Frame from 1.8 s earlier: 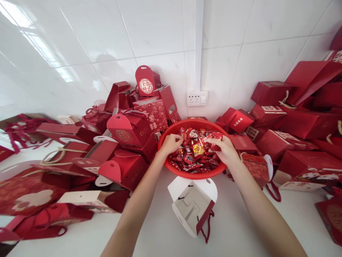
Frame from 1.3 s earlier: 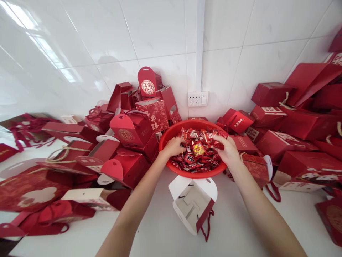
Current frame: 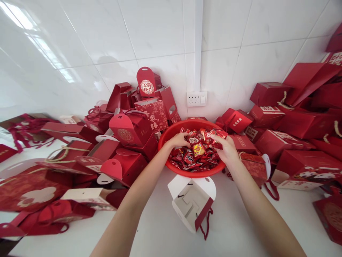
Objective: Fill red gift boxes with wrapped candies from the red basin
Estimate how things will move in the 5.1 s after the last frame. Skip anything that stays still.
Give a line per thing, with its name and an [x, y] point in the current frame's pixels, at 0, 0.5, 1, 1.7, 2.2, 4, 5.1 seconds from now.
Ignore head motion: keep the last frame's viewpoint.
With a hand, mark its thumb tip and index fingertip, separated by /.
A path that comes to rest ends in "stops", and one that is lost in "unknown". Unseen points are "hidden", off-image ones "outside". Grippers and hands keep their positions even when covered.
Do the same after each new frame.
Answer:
small red gift box with cord handles: [192, 203] [192, 203] [192, 203] [192, 203] [192, 203] [188, 216] [188, 213]
handful of red wrapped candies: [217, 136] [217, 137] [210, 140] [196, 169] [194, 200] [187, 219] hidden
left hand: [188, 147]/[191, 137] [190, 142]/[190, 133] [192, 160]/[195, 148] [179, 188]/[184, 181] [179, 187]/[185, 182] [172, 218]/[178, 195] [187, 203]/[189, 199]
right hand: [209, 135]/[212, 132] [209, 134]/[212, 132] [206, 139]/[207, 138] [185, 186]/[183, 173] [190, 195]/[182, 193] [203, 216]/[210, 199] [198, 199]/[196, 191]

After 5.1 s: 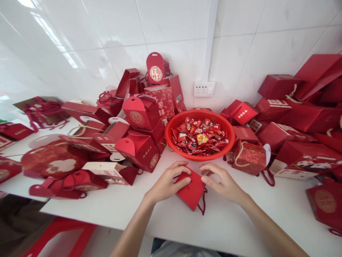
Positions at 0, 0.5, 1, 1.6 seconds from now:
small red gift box with cord handles: [190, 188] [185, 184] [182, 184] [182, 178]
left hand: [191, 180]/[192, 177] [182, 172]/[181, 170] [179, 173]/[180, 165] [172, 166]/[176, 155]
right hand: [201, 176]/[199, 172] [194, 189]/[201, 190] [210, 181]/[207, 181] [194, 172]/[191, 169]

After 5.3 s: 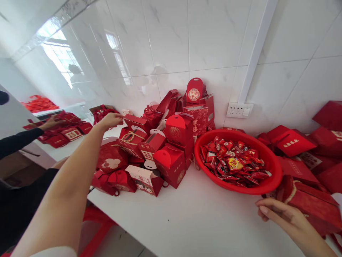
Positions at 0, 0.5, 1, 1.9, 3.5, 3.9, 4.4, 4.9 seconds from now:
small red gift box with white lining and cord handles: hidden hidden hidden hidden [244, 231] [245, 233] [234, 223] [233, 217]
right hand: [259, 206]/[256, 208] [264, 204]/[259, 207] [268, 207]/[263, 208] unknown

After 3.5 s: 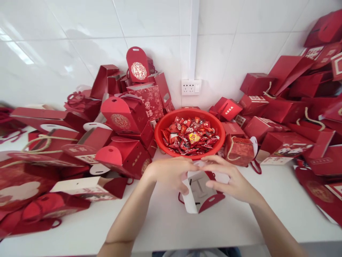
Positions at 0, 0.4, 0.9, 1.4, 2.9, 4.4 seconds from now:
small red gift box with white lining and cord handles: [203, 190] [205, 190] [196, 187] [194, 184] stops
handful of red wrapped candies: hidden hidden hidden hidden [202, 122] [212, 124]
left hand: [187, 194]/[200, 177] [181, 197]/[197, 174] [180, 195]/[188, 168] [176, 187]/[182, 167] [197, 117]/[190, 126] [191, 130]/[193, 132]
right hand: [205, 182]/[199, 171] [220, 195]/[216, 168] [212, 196]/[203, 165] [209, 182]/[202, 161] [199, 121]/[198, 121] [212, 120]/[213, 121]

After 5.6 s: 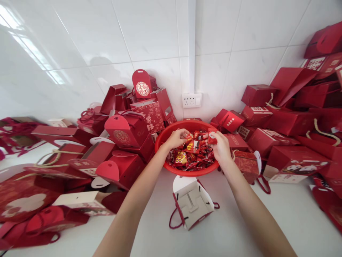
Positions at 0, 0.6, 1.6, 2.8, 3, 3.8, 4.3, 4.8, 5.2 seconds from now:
left hand: [190, 141]/[189, 136] [198, 136]/[198, 134] [202, 139]/[195, 145] [201, 133]/[200, 134] [199, 132]/[198, 133] [202, 138]/[200, 136] [203, 137]/[202, 135] [203, 134]/[204, 133] [201, 161]/[204, 156]
right hand: [210, 134]/[211, 134] [206, 134]/[211, 133] [210, 133]/[214, 133] [204, 134]/[208, 133] [204, 135]/[207, 133] [201, 135]/[207, 135] [201, 137]/[204, 135] [203, 133]/[207, 135] [212, 131]/[213, 132]

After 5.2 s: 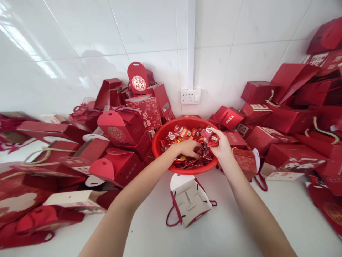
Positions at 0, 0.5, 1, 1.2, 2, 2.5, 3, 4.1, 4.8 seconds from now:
handful of red wrapped candies: [210, 137] [211, 137] [210, 139] [209, 139] [211, 138] [211, 137] [205, 139] [199, 147] [182, 193]
left hand: [199, 159]/[202, 154] [196, 146]/[201, 144] [194, 135]/[194, 133] [195, 133]/[194, 130] [198, 150]/[199, 150] [196, 144]/[199, 140] [201, 130]/[201, 127] [192, 151]/[192, 144] [170, 194]/[178, 194]
right hand: [210, 128]/[212, 129] [210, 128]/[212, 129] [210, 128]/[210, 127] [208, 128]/[210, 128] [210, 129]/[212, 131] [210, 129]/[213, 130] [203, 131]/[206, 131] [198, 142]/[200, 140] [170, 188]/[179, 191]

